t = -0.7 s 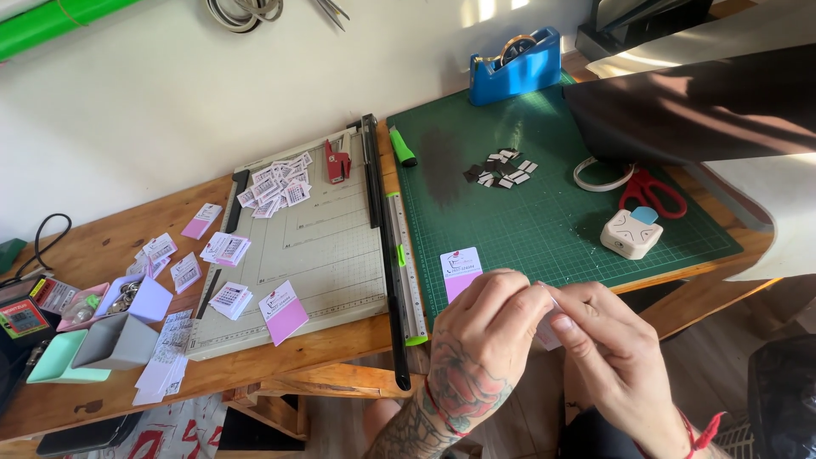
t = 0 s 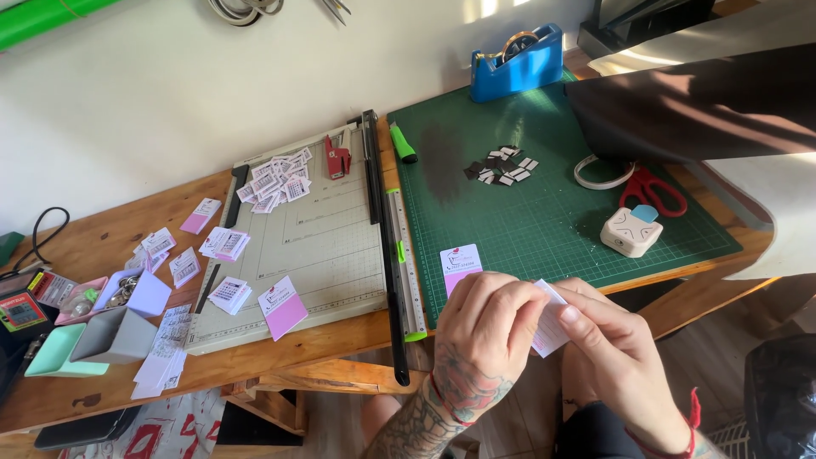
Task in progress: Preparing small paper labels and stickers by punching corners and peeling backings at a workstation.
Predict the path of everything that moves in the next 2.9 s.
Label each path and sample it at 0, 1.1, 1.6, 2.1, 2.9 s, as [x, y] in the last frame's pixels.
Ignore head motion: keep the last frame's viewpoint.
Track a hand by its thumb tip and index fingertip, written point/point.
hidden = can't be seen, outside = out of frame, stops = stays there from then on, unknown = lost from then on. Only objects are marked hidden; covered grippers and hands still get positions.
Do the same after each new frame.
left hand: [535, 292]/[536, 292] [519, 286]/[522, 299] [534, 294]/[537, 291] [539, 300]/[542, 294] [523, 314]/[511, 303]
right hand: [567, 315]/[535, 294] [559, 328]/[533, 291] [562, 334]/[537, 287] [563, 335]/[542, 288] [574, 310]/[540, 319]

